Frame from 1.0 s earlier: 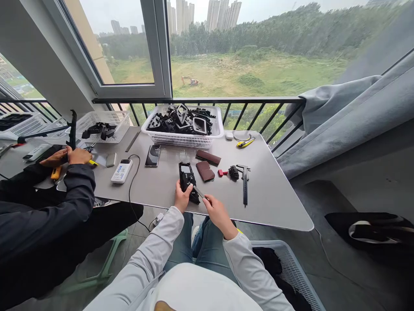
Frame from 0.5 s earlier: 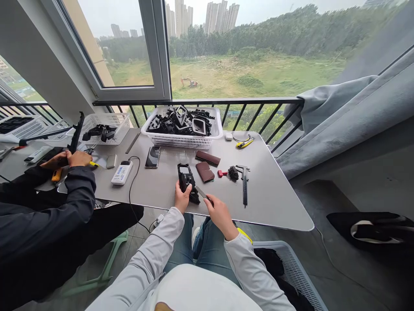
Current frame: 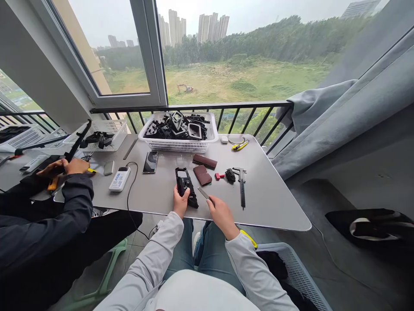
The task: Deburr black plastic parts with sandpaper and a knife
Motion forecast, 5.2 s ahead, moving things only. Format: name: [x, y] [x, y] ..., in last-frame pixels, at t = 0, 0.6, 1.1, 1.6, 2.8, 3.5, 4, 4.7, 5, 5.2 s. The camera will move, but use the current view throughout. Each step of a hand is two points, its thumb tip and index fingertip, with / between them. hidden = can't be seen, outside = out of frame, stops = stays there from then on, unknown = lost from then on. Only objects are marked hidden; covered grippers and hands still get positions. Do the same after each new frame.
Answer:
black plastic switch panel: [186, 187] [183, 184] [184, 185] [185, 185] [197, 141] [205, 139] [211, 146] [203, 147] stops
metal file with yellow-black handle: [209, 199] [200, 188] [211, 182] stops
folded brown sandpaper sheet: [202, 175] [202, 175] [202, 175] hidden [227, 89] [223, 94] [223, 82] [216, 84] [217, 89] [218, 95]
left hand: [189, 188]/[181, 184] [185, 186]/[176, 185] [187, 186]/[178, 184] [188, 186]/[178, 184] [201, 138]/[190, 138] [202, 136]/[199, 137] [211, 147]/[210, 142] [202, 135]/[200, 138] [203, 137]/[202, 139] [204, 138]/[203, 141]
right hand: [208, 200]/[206, 197] [204, 190]/[200, 188] [204, 180]/[201, 176] unknown

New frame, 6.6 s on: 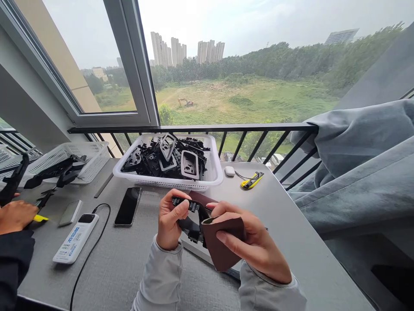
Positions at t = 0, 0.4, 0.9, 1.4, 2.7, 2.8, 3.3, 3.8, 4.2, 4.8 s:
black plastic switch panel: [193, 221] [193, 213] [192, 214] [193, 218] [200, 196] [203, 200] [197, 216] [198, 210] [201, 211] [206, 213]
folded brown sandpaper sheet: [223, 242] [211, 254] [212, 249] [220, 246] [230, 226] [230, 227] [226, 241] [221, 241] [222, 239] [236, 234]
left hand: [187, 199]/[187, 201] [191, 197]/[185, 189] [182, 195]/[184, 196] [199, 201]/[195, 203] [203, 205]/[210, 189] [203, 205]/[209, 189] [197, 196]/[198, 199] [190, 199]/[196, 197] [191, 207]/[199, 201] [200, 215]/[208, 199]
right hand: [217, 233]/[209, 236] [203, 243]/[190, 247] [207, 238]/[195, 241] [210, 230]/[202, 235] [219, 203]/[227, 215] [219, 203]/[227, 215] [217, 217]/[220, 227] [211, 220]/[214, 231] [212, 218]/[215, 229] [232, 211]/[230, 219]

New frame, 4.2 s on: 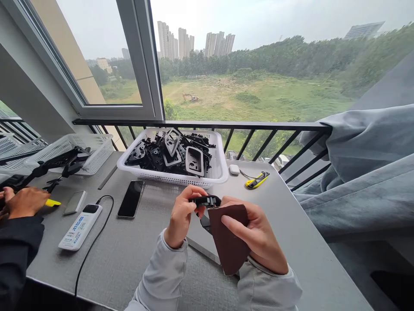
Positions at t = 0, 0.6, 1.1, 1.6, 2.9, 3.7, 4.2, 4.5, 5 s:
black plastic switch panel: [207, 207] [213, 211] [210, 215] [211, 216] [208, 208] [201, 220] [205, 227] [217, 236] [209, 201]
folded brown sandpaper sheet: [229, 237] [245, 233] [236, 232] [239, 240] [228, 225] [229, 236] [231, 235] [241, 233] [234, 229]
left hand: [197, 204]/[205, 198] [207, 211]/[215, 196] [212, 210]/[224, 198] [212, 207]/[224, 201] [209, 195]/[213, 192] [190, 184]/[196, 188] [191, 186]/[201, 190] [205, 199]/[212, 195] [203, 191]/[205, 188]
right hand: [219, 215]/[222, 227] [242, 209]/[238, 217] [227, 212]/[226, 225] [227, 215]/[229, 229] [222, 207]/[220, 217] [218, 212]/[217, 218] [222, 210]/[229, 223] [230, 203]/[235, 214] [227, 206]/[234, 220]

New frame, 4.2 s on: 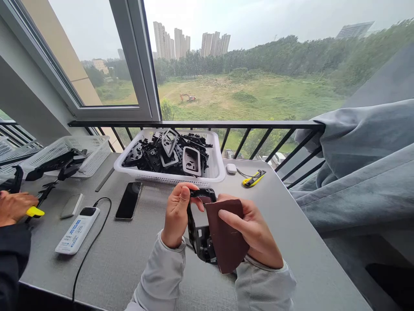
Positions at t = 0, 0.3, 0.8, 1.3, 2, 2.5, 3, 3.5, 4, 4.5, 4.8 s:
black plastic switch panel: [201, 226] [213, 235] [205, 201] [204, 201] [206, 198] [211, 189] [218, 182] [216, 184] [216, 178] stops
folded brown sandpaper sheet: [226, 234] [237, 232] [230, 228] [224, 226] [231, 225] [227, 236] [228, 226] [226, 222] [221, 225] stops
left hand: [187, 186]/[197, 190] [201, 199]/[208, 195] [199, 191]/[201, 188] [201, 193]/[205, 191] [205, 196]/[200, 189] [182, 183]/[182, 182] [190, 184]/[182, 180] [194, 187]/[190, 185] [200, 198]/[204, 192] stops
right hand: [217, 210]/[225, 222] [225, 203]/[231, 213] [222, 205]/[230, 219] [216, 205]/[218, 218] [221, 202]/[230, 217] [216, 211]/[224, 224] [225, 202]/[232, 218] [222, 201]/[226, 216] [215, 203]/[220, 217] stops

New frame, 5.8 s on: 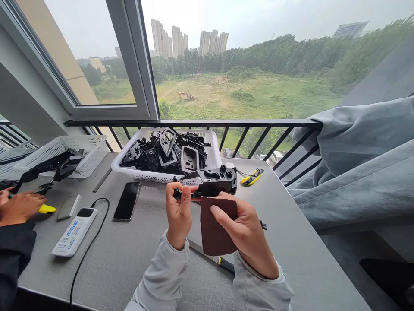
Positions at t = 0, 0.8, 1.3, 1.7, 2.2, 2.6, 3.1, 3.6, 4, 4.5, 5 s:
folded brown sandpaper sheet: [218, 225] [216, 225] [218, 218] [229, 230] [232, 227] [230, 228] [231, 226] [226, 225] [222, 225] stops
left hand: [187, 187]/[185, 191] [196, 195]/[199, 191] [196, 194]/[197, 194] [199, 189]/[185, 192] [194, 188]/[180, 189] [189, 186]/[178, 188] [201, 194]/[177, 172] [199, 192]/[197, 178] [197, 196]/[203, 183] [201, 199]/[210, 186] [199, 197]/[205, 184]
right hand: [213, 205]/[213, 216] [213, 201]/[208, 207] [215, 199]/[217, 210] [219, 204]/[222, 213] [231, 202]/[237, 220] [229, 205]/[231, 220] [229, 203]/[232, 219] [224, 203]/[222, 215] [216, 203]/[217, 213] [214, 204]/[215, 213] [213, 205]/[218, 216]

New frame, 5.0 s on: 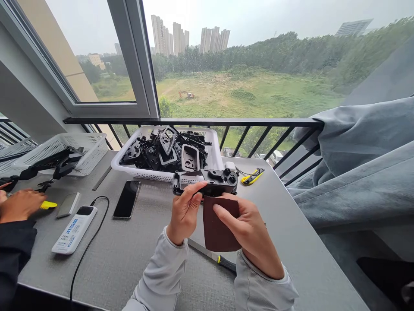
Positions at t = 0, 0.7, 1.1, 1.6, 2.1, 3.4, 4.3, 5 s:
black plastic switch panel: [209, 183] [211, 184] [221, 180] [229, 182] [237, 183] [234, 182] [198, 188] [195, 189]
folded brown sandpaper sheet: [221, 224] [229, 225] [226, 221] [224, 226] [226, 229] [236, 226] [234, 238] [232, 230]
left hand: [199, 196]/[205, 184] [205, 194]/[198, 181] [197, 188]/[182, 173] [190, 185]/[186, 188] [195, 186]/[197, 189] [193, 187]/[195, 194] [211, 197]/[215, 194] [193, 196]/[201, 192]
right hand: [213, 204]/[218, 216] [230, 201]/[230, 211] [230, 203]/[231, 216] [226, 215]/[220, 214] [227, 219]/[219, 219] [248, 210]/[243, 210] [247, 204]/[242, 217] [237, 206]/[232, 210]

